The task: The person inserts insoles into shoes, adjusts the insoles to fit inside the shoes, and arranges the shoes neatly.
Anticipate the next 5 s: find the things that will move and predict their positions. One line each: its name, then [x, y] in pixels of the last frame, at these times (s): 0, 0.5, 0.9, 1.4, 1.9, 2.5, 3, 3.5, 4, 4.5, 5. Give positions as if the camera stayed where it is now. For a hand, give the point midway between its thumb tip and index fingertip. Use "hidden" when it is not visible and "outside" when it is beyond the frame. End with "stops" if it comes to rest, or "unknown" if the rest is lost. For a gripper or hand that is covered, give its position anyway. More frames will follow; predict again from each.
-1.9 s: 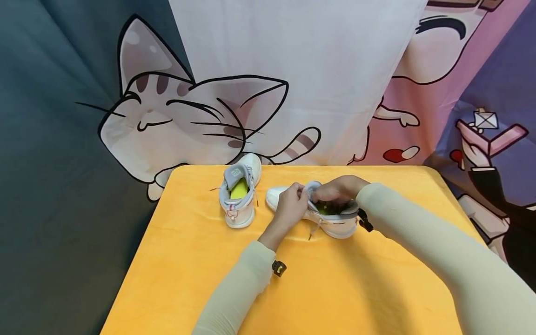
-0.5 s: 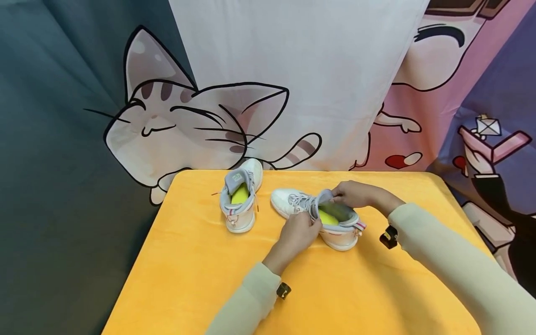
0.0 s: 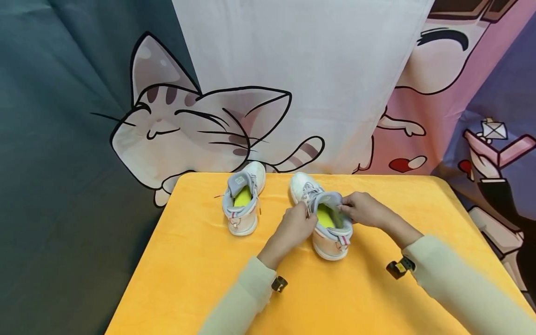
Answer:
left hand: [311, 217] [310, 205] [313, 206] [305, 203] [303, 215] [300, 205] [300, 208] [302, 212] stops
right hand: [339, 214] [336, 221] [333, 228] [333, 217] [332, 208] [338, 215] [321, 202] [303, 203] [314, 209] [313, 215] [299, 213]

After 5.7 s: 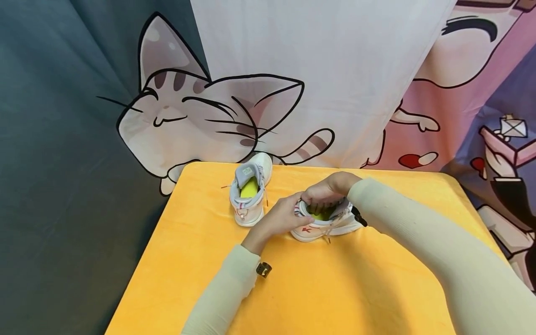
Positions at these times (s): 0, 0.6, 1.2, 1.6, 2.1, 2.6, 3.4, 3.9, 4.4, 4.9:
white and pink sneaker: [327, 218] [326, 218] [327, 218] [327, 220] [329, 219] [331, 216] [332, 218] [314, 202] [302, 197] [299, 193]
left hand: [313, 208] [311, 207] [311, 207] [311, 207] [314, 209] [309, 197] [309, 206] [295, 202] [289, 202] [290, 199]
right hand: [309, 210] [315, 213] [306, 215] [307, 216] [310, 207] [356, 209] [338, 217] [325, 195] [309, 185] [306, 183]

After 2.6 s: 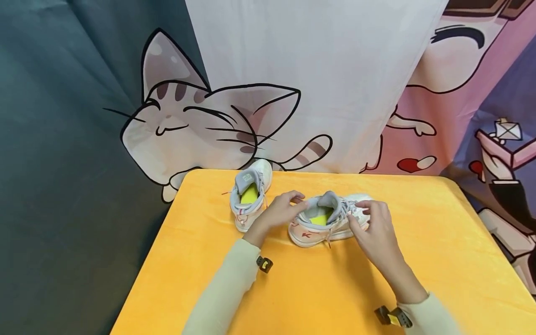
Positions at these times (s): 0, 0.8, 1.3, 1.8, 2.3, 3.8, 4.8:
white and pink sneaker: [328, 220] [330, 222] [312, 206] [300, 201] stops
white and pink sneaker: [250, 195] [250, 195] [250, 195] [250, 195] [250, 195] [253, 197] [266, 199]
left hand: [307, 201] [307, 210] [293, 206] [288, 206] [288, 204] [237, 197] [255, 203]
right hand: [353, 212] [336, 221] [322, 200] [307, 189] [304, 188] [306, 193] [310, 191]

